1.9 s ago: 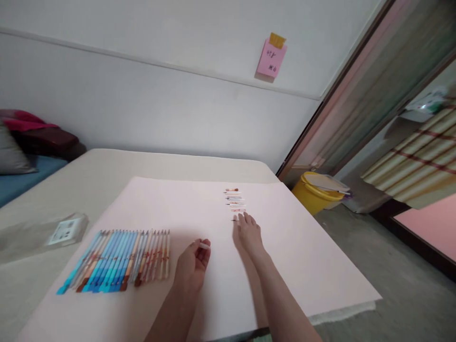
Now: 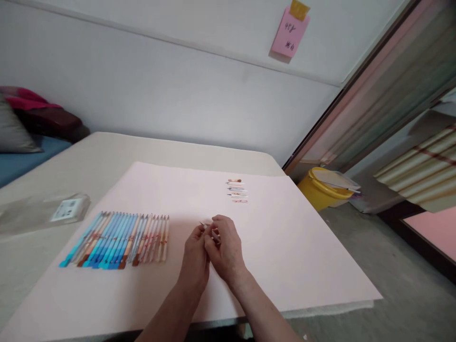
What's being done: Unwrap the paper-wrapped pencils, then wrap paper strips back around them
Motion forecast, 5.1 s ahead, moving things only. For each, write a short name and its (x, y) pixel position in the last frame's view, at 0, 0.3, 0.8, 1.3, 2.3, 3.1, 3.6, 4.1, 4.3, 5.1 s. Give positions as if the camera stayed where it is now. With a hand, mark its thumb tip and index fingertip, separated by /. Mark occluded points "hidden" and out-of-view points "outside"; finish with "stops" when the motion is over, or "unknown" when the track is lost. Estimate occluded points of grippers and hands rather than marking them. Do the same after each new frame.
pale pink pen front barrel: (204, 225) (203, 226) (198, 228) (192, 222) (181, 221) stops
white pen refill: (213, 234) (213, 237) (209, 235) (202, 226) (195, 225) hidden hidden hidden hidden hidden
pink patterned pen rear barrel: (240, 200) (240, 200) (240, 200) (234, 207) (213, 226) (208, 227) stops
left hand: (212, 227)/(213, 229) (214, 229)/(215, 232) (202, 227)/(202, 227) (195, 221)/(194, 221) (186, 219)/(184, 220) stops
right hand: (212, 235)/(210, 230) (208, 234)/(209, 226) (239, 211)/(237, 209) (242, 210)/(240, 212) (224, 227)/(223, 229) (217, 230)/(215, 232) (216, 230)/(212, 228) (210, 233)/(210, 228) (210, 233)/(211, 236) (211, 230)/(211, 239)

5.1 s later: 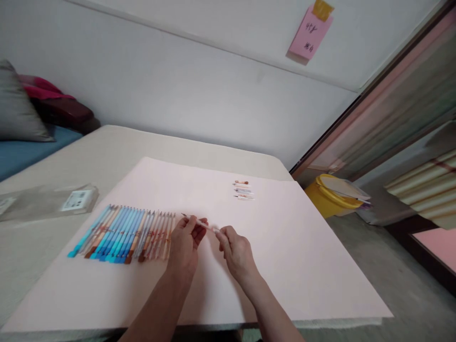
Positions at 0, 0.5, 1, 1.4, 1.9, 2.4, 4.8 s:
pale pink pen front barrel: (192, 219) (192, 218) (193, 219) (193, 219) (194, 219) (194, 219) (178, 225)
pink patterned pen rear barrel: (217, 232) (217, 232) (215, 231) (214, 232) (213, 235) (210, 241) (176, 248)
left hand: (197, 217)/(196, 220) (198, 217)/(196, 219) (197, 217)/(196, 219) (198, 216)/(197, 219) (199, 217)/(198, 219) (198, 216)/(196, 219) (231, 239)/(234, 241)
right hand: (219, 232)/(219, 240) (221, 232)/(220, 240) (217, 236)/(216, 231) (217, 234)/(214, 232) (217, 235)/(214, 232) (213, 238)/(206, 241) (223, 228)/(220, 226)

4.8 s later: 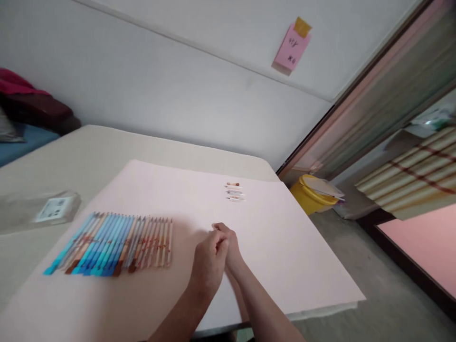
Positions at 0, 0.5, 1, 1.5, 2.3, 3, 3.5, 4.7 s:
cream pen front barrel: hidden hidden hidden hidden hidden (215, 245) (207, 236) (197, 228)
white pen refill: (234, 199) (234, 199) (232, 198) (220, 227) (225, 227) (229, 228) (224, 234) (218, 236)
orange patterned pen rear barrel: (236, 199) (236, 199) (237, 198) (226, 230) (230, 226) stops
left hand: (228, 241)/(231, 243) (224, 238)/(227, 243) (222, 236)/(225, 242) (210, 240)/(207, 237) (212, 246)/(211, 242) (215, 244)/(215, 241) (205, 233)/(205, 232) (196, 227)/(195, 225)
right hand: (219, 230)/(215, 229) (241, 205)/(240, 201) (236, 201)/(237, 202) (225, 231)/(226, 231) (232, 240)/(228, 234) (222, 242)/(225, 248) (236, 244)/(231, 244) (232, 244)/(228, 247)

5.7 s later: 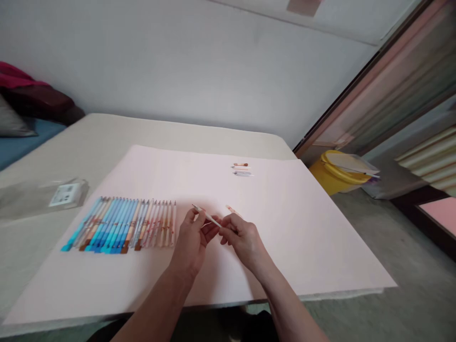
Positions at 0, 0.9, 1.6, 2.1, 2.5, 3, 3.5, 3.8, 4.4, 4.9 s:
cream pen front barrel: (200, 211) (189, 209) (184, 206) (191, 208) (195, 210) stops
white pen refill: (214, 221) (207, 218) (201, 214) hidden hidden hidden hidden hidden hidden hidden
orange patterned pen rear barrel: (232, 210) (226, 214) (219, 221) (216, 219) (215, 222) (215, 224) (217, 224) (214, 222) (212, 222) (210, 223)
left hand: (206, 210)/(205, 213) (193, 209)/(190, 209) (189, 204)/(185, 206) (197, 205)/(195, 209) (196, 206)/(194, 209) (197, 206)/(196, 208) (198, 207)/(198, 208) (199, 207)/(199, 208) (199, 207)/(196, 203) (198, 208)/(196, 203)
right hand: (222, 229)/(222, 231) (234, 218)/(232, 217) (227, 226)/(223, 225) (226, 224)/(217, 222) (225, 222)/(218, 226) (219, 221)/(216, 229) (216, 225)/(215, 226) (216, 224)/(213, 228) (217, 221)/(217, 237) (216, 222)/(217, 237)

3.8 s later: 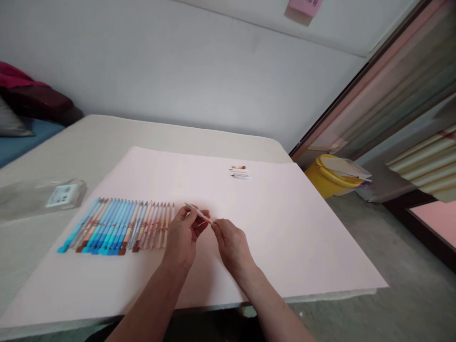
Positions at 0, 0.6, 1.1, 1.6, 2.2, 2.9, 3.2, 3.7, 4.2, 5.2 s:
cream pen front barrel: (195, 211) (195, 210) (195, 212) (195, 212) (196, 213) (197, 215) (198, 212) (196, 212) (194, 212) (180, 214)
orange patterned pen rear barrel: (212, 223) (210, 223) (209, 224) (209, 223) (209, 223) (211, 224) (211, 223) (216, 219) (216, 223) (187, 233)
left hand: (198, 208)/(198, 209) (198, 209)/(195, 204) (197, 209)/(194, 204) (199, 210)/(191, 202) (198, 209)/(190, 203) (196, 208)/(188, 201) (201, 208)/(201, 212) (196, 209)/(197, 211) (197, 208)/(196, 210) unknown
right hand: (214, 225)/(212, 229) (215, 222)/(216, 238) (215, 223)/(215, 238) (215, 223)/(215, 237) (216, 223)/(215, 237) (216, 224)/(214, 236) (216, 222)/(213, 232) (228, 218)/(214, 212) (225, 217)/(213, 219) unknown

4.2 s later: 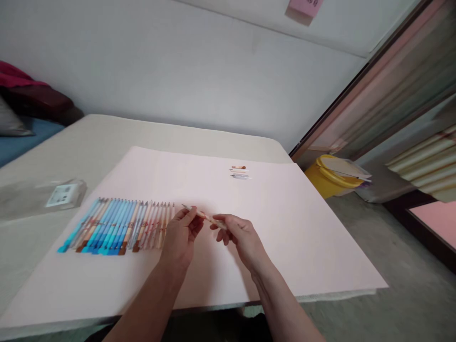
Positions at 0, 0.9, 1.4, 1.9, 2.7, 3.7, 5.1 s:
cream pen front barrel: (194, 212) (181, 213) (175, 213) stops
orange patterned pen rear barrel: (217, 223) (188, 233) (175, 237) stops
gray pen front barrel: hidden hidden hidden hidden hidden (214, 222) (195, 218)
white pen refill: (241, 177) (241, 177) (241, 177) (241, 177) (236, 177) (212, 224) (216, 222)
gray pen rear barrel: (242, 176) (242, 176) (242, 176) (242, 176) (243, 174) (215, 220) (223, 223)

